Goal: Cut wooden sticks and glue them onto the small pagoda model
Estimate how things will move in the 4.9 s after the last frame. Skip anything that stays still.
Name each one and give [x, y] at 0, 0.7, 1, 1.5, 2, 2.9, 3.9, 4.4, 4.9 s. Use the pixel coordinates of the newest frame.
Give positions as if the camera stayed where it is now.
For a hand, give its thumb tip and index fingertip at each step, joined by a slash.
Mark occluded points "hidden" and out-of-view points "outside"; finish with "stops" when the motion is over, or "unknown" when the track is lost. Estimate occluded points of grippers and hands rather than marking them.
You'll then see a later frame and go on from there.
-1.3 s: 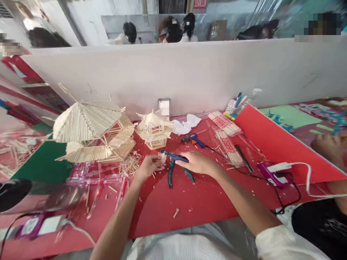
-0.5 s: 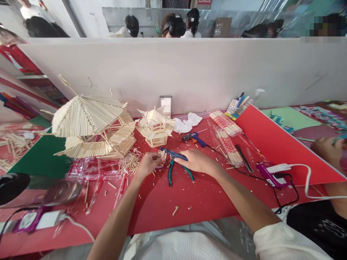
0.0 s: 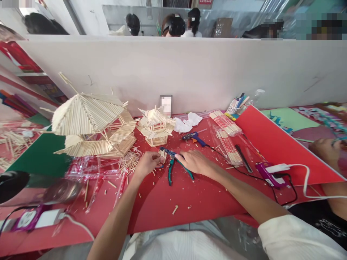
dark blue cutting pliers: [173, 154] [173, 153] [175, 152] [187, 151] [196, 151] stops
left hand: [167, 159]/[163, 161] [165, 159]/[162, 162] [159, 156]/[155, 159] [154, 154]/[153, 157] [156, 155]/[155, 153] [156, 154]/[158, 155] [147, 145]/[145, 146] [144, 145]/[142, 146] [139, 148]/[137, 149]
right hand: [176, 155]/[181, 159] [175, 154]/[181, 161] [178, 152]/[185, 159] [188, 156]/[191, 149] [177, 155]/[176, 150] [161, 158]/[161, 153] [162, 156]/[160, 151] [165, 150]/[164, 151] [155, 154]/[149, 156]

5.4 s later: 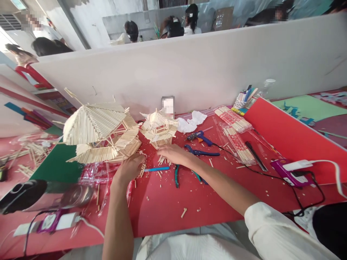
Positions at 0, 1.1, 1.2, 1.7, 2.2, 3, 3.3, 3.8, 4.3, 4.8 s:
bunch of short wooden stick pieces: [162, 159] [166, 156] [166, 156] [167, 155] [168, 156] [167, 157] [166, 157] stops
left hand: [139, 164]/[146, 162] [161, 163]/[168, 160] [162, 163]/[168, 159] [167, 165]/[171, 157] [170, 166]/[174, 160] [164, 163]/[171, 159] [163, 163]/[166, 154] [164, 164]/[166, 151] [165, 164]/[166, 149] [166, 164]/[166, 148]
right hand: [165, 154]/[161, 158] [174, 154]/[170, 153] [175, 152]/[171, 152] [175, 159]/[172, 162] [182, 171]/[179, 173] [177, 159]/[173, 161] [181, 156]/[179, 159] [168, 165]/[164, 150] [167, 164]/[162, 148] [165, 164]/[162, 146]

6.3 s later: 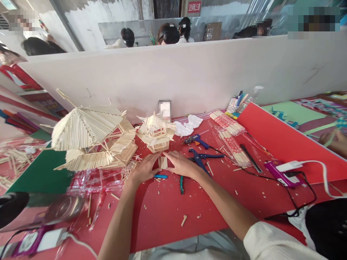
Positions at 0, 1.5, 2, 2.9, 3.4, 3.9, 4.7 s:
left hand: [161, 169]/[162, 153] [162, 169]/[164, 157] [161, 169]/[163, 157] [161, 163]/[162, 163] [144, 159]/[146, 158] [156, 168]/[160, 155] [161, 169]/[164, 154]
right hand: [166, 169]/[161, 153] [164, 170]/[162, 158] [164, 170]/[161, 159] [167, 169]/[164, 164] [165, 168]/[163, 163] [169, 170]/[163, 158] [166, 169]/[162, 158]

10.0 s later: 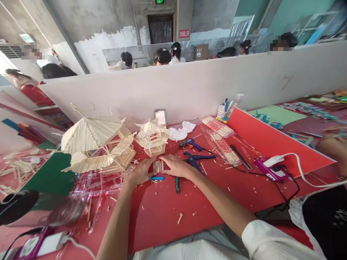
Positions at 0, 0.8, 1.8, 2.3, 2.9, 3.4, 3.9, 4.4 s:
pair of long wooden sticks: hidden hidden hidden hidden [211, 135] [182, 142] [165, 159] [165, 158]
left hand: [155, 173]/[158, 157] [151, 166]/[155, 158] [150, 166]/[155, 160] [151, 166]/[155, 161] [150, 166]/[155, 161] [156, 165]/[157, 157] [153, 161]/[153, 160] [156, 162]/[157, 162]
right hand: [163, 172]/[158, 159] [204, 151]/[205, 149] unknown

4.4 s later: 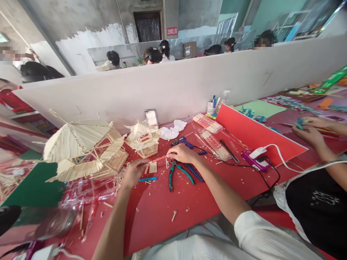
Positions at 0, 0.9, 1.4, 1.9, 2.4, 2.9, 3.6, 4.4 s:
pair of long wooden sticks: [157, 159] [160, 157] [160, 159] [180, 146] [151, 184] [156, 173] [155, 177] [153, 163]
left hand: [148, 164]/[150, 163] [147, 164]/[149, 162] [153, 165]/[154, 164] [142, 167]/[143, 169] [156, 170]/[158, 169] [149, 169]/[150, 174] [140, 170]/[145, 171] [139, 171]/[142, 173]
right hand: [167, 156]/[166, 158] [166, 154]/[164, 155] [166, 155]/[165, 158] [192, 141]/[193, 143] [162, 160]/[163, 166] [171, 154]/[171, 158] [167, 154]/[168, 159] [168, 148]/[168, 154]

